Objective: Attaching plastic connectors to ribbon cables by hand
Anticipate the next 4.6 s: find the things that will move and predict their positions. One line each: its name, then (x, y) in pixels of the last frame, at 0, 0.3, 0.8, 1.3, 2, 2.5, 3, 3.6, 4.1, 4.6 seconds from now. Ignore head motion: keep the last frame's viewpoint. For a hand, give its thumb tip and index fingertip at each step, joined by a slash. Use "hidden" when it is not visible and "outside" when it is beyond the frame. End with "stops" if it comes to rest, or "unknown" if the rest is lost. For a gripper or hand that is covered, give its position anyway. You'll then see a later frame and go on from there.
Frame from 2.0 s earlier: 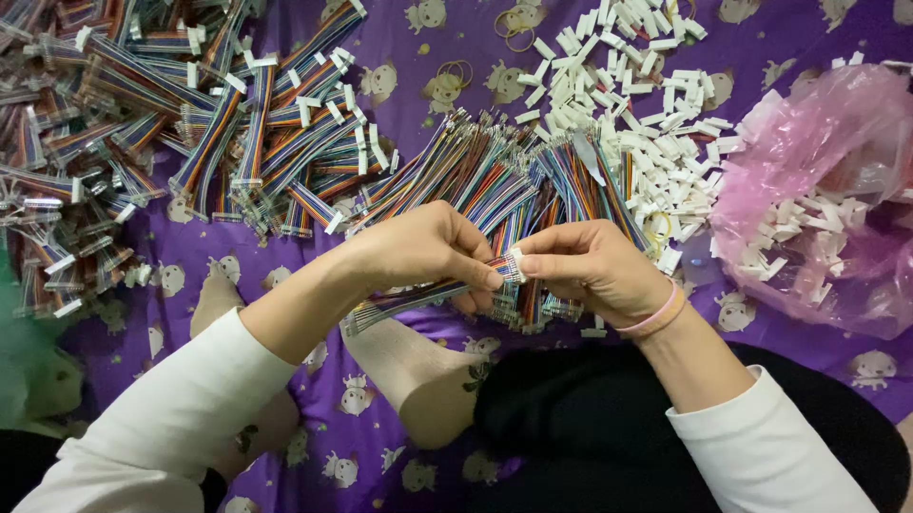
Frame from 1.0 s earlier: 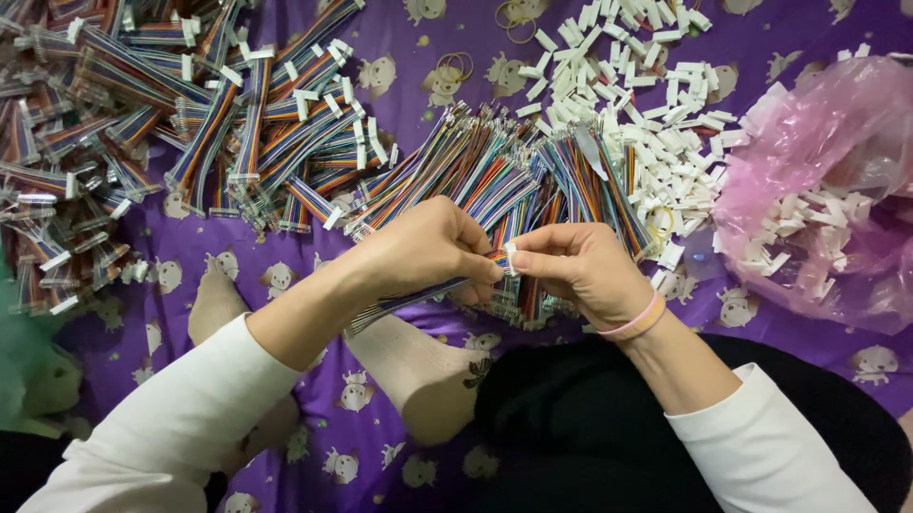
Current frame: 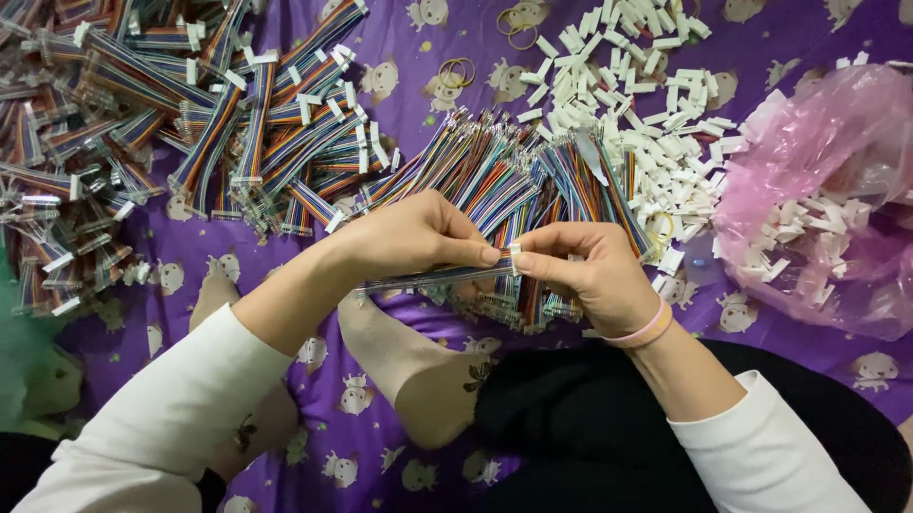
rainbow ribbon cable: (434, 278) (439, 272) (438, 275) (437, 255) (435, 249) (451, 231) (448, 235) (343, 142) (248, 121) (248, 121)
white plastic connector: (515, 256) (515, 257) (513, 257) (516, 249) (519, 241) (537, 233) (535, 233) (428, 116) (309, 101) (309, 101)
left hand: (491, 263)/(492, 275) (504, 254)/(505, 272) (496, 253)/(498, 261) (501, 241)/(498, 262) (501, 242)/(490, 258) (503, 231)/(504, 232) (508, 244)/(512, 245) (391, 120)/(401, 125) (455, 233)/(438, 236) (498, 220)/(487, 238)
right hand: (511, 258)/(513, 246) (509, 264)/(512, 253) (511, 264)/(512, 251) (513, 249)/(516, 239) (519, 242)/(519, 234) (541, 235)/(532, 232) (541, 233)/(530, 229) (542, 220)/(528, 217) (524, 225)/(513, 235) (494, 292)/(507, 320)

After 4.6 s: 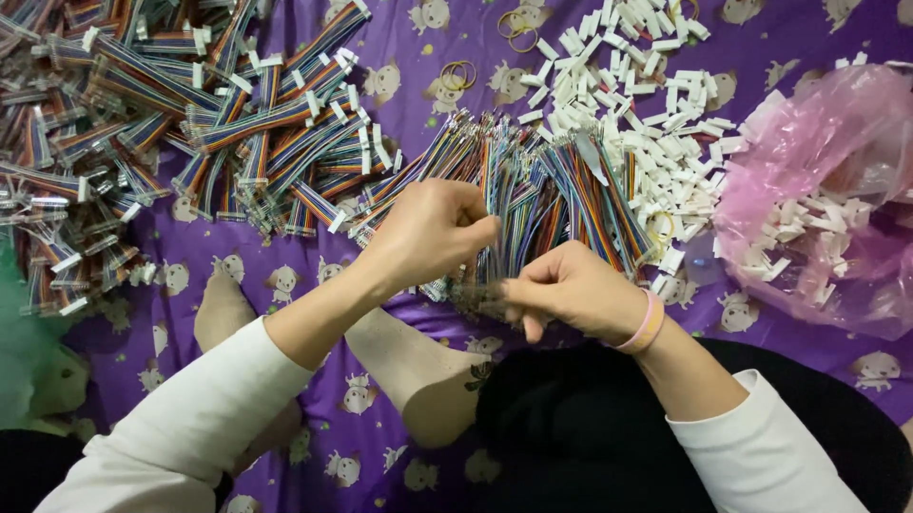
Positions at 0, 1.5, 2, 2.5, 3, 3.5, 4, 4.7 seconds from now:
rainbow ribbon cable: (489, 235) (501, 186) (495, 288) (490, 297) (485, 303) (469, 259) (466, 294) (460, 285)
white plastic connector: hidden hidden hidden hidden hidden hidden (534, 239) (539, 257)
left hand: (498, 221)/(487, 239) (523, 192)/(527, 207) (547, 256)/(540, 267) (547, 262)/(538, 274) (527, 255)/(524, 263) (521, 222)/(527, 236) (527, 280)/(532, 287) (517, 279)/(520, 284)
right hand: (494, 292)/(507, 320) (519, 277)/(519, 279) (543, 211)/(528, 244) (542, 219)/(527, 234) (545, 222)/(528, 235) (544, 248)/(532, 206) (537, 252)/(521, 210) (532, 259)/(515, 246)

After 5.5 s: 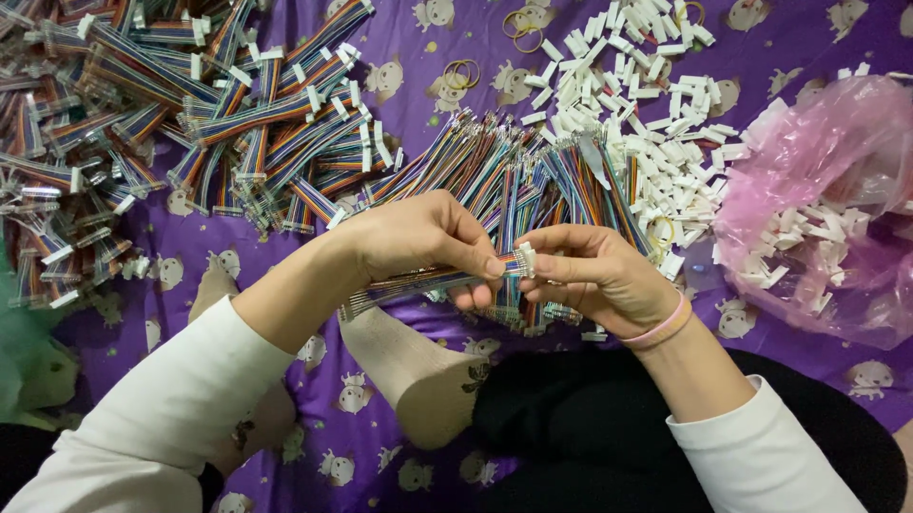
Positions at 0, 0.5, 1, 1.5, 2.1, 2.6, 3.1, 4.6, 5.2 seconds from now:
rainbow ribbon cable: (432, 285) (429, 282) (430, 286) (435, 289) (427, 278) (442, 261) (425, 258) (252, 169) (252, 169)
white plastic connector: (526, 259) (521, 262) (518, 268) (517, 256) (504, 277) (517, 256) (502, 255) (293, 219) (293, 219)
rainbow ribbon cable: hidden hidden hidden hidden hidden hidden hidden (542, 214) (516, 177)
left hand: (502, 278)/(503, 285) (498, 278)/(494, 283) (494, 280)/(492, 289) (504, 276)/(497, 293) (486, 281)/(489, 295) (498, 270)/(494, 284) (480, 258)/(486, 269) (466, 151)/(495, 168) (534, 245)/(548, 237)
right hand: (535, 268)/(523, 248) (519, 270)/(510, 249) (514, 276)/(510, 255) (513, 266)/(519, 244) (498, 288)/(501, 266) (511, 260)/(516, 243) (502, 265)/(503, 250) (556, 331)/(535, 329) (515, 263)/(513, 271)

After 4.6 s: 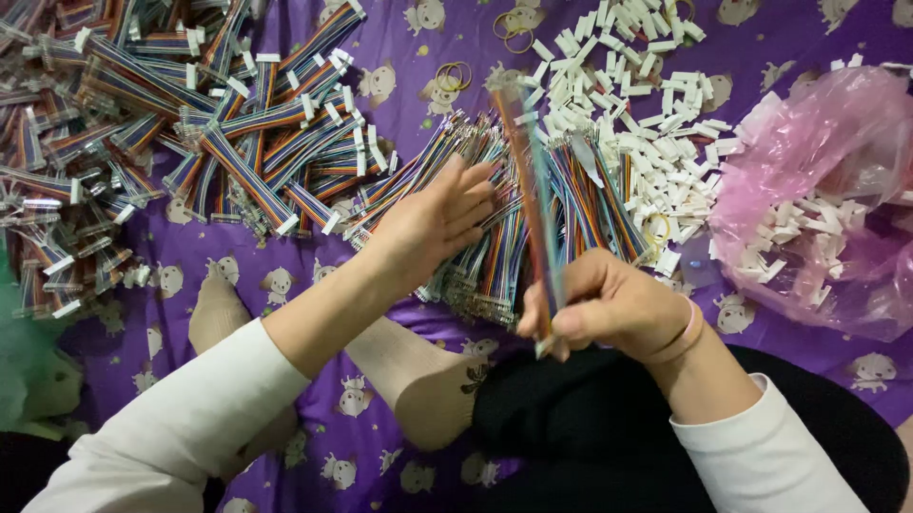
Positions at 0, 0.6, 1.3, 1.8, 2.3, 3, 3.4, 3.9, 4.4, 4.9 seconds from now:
rainbow ribbon cable: (532, 214) (508, 178) (462, 204) (492, 312) (488, 303) (494, 301) (489, 299) (491, 303) (478, 297) (452, 281)
left hand: (456, 153)/(488, 169) (527, 245)/(541, 237) (435, 115)/(458, 117) (545, 272)/(532, 289) (532, 261)/(532, 266) (539, 263)/(537, 264) (522, 259)/(520, 262) (537, 260)/(536, 265) (531, 259)/(530, 263) (517, 261)/(524, 261)
right hand: (549, 330)/(529, 328) (511, 263)/(509, 271) (494, 292)/(500, 305) (536, 221)/(524, 232) (542, 223)/(528, 241) (542, 220)/(542, 255) (539, 222)/(534, 252) (542, 225)/(539, 264) (532, 219)/(521, 243) (530, 252)/(519, 209)

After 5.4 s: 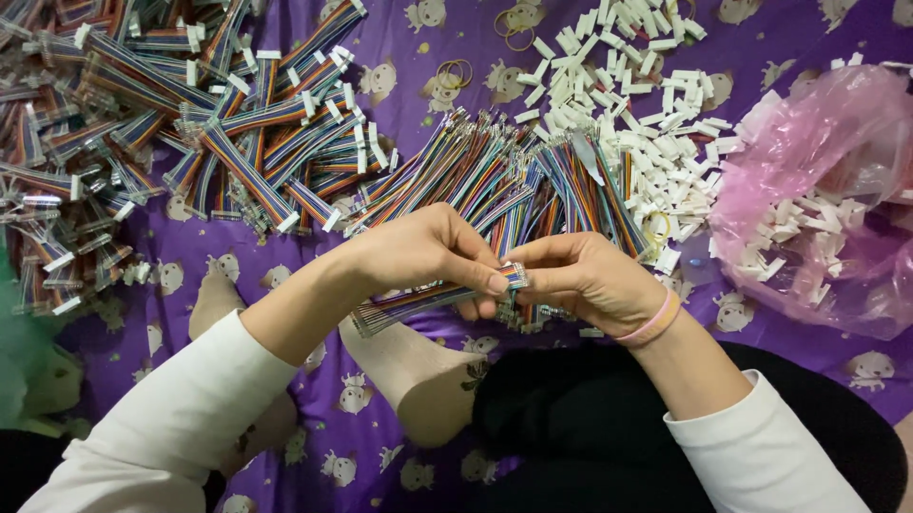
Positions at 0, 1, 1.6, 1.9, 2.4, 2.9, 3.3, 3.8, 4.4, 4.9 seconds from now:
rainbow ribbon cable: (432, 295) (424, 295) (421, 295) (420, 296) (421, 294) (429, 272) (432, 257) (231, 150) (238, 170) (238, 170)
white plastic connector: (519, 272) (513, 271) (506, 271) (508, 272) (505, 262) (508, 259) (512, 246) (305, 129) (288, 149) (288, 149)
handful of white plastic connectors: hidden hidden hidden hidden hidden hidden (683, 151) (683, 151) (695, 120) (727, 160)
left hand: (506, 294)/(509, 295) (493, 291)/(490, 295) (485, 289)/(485, 295) (488, 288)/(489, 295) (497, 279)/(496, 289) (498, 268)/(495, 287) (503, 253)/(485, 269) (291, 135)/(283, 147) (502, 262)/(474, 260) (599, 264)/(605, 256)
right hand: (514, 286)/(505, 262) (520, 274)/(512, 260) (512, 274)/(504, 267) (513, 275)/(506, 271) (508, 269)/(505, 258) (507, 262)/(508, 253) (516, 245)/(515, 240) (675, 152)/(674, 134) (688, 107)/(675, 124) (738, 128)/(727, 116)

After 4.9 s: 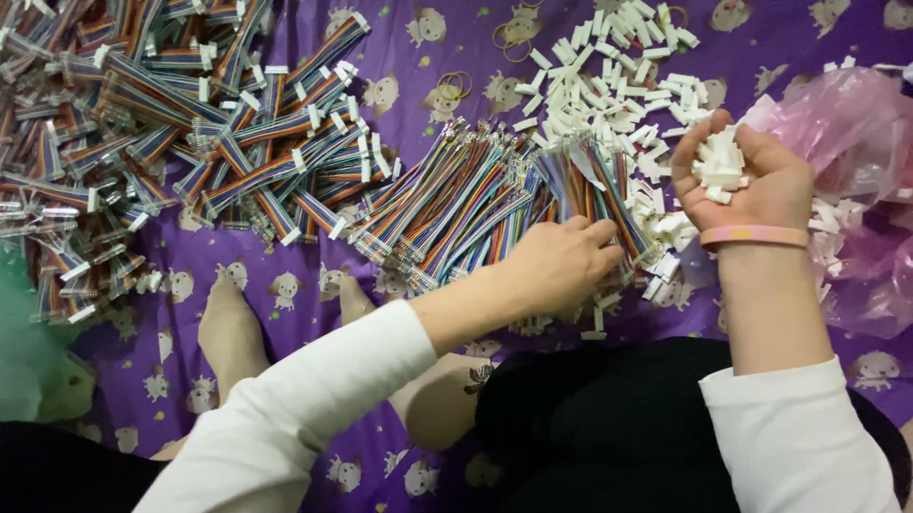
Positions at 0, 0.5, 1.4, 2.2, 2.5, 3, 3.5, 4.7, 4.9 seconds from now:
rainbow ribbon cable: (578, 214) (485, 215) (481, 179) (490, 297) (487, 296) (484, 292) (475, 261) (429, 288) (428, 291)
handful of white plastic connectors: (720, 162) (632, 246) (567, 262) hidden hidden hidden (573, 251) (578, 279) (576, 281)
white plastic connector: hidden hidden hidden hidden hidden hidden (559, 212) (525, 260) (521, 265)
left hand: (599, 267)/(605, 259) (471, 212)/(480, 196) (508, 193)/(520, 203) (549, 241)/(542, 259) (545, 248)/(547, 252) (534, 251)/(536, 255) (525, 216)/(534, 222) (498, 281)/(500, 286) (499, 286)/(501, 290)
right hand: (732, 132)/(721, 120) (628, 166)/(581, 231) (517, 271)/(523, 287) (540, 221)/(532, 244) (547, 217)/(540, 235) (540, 217)/(538, 236) (560, 222)/(533, 205) (532, 269)/(518, 249) (533, 272)/(517, 251)

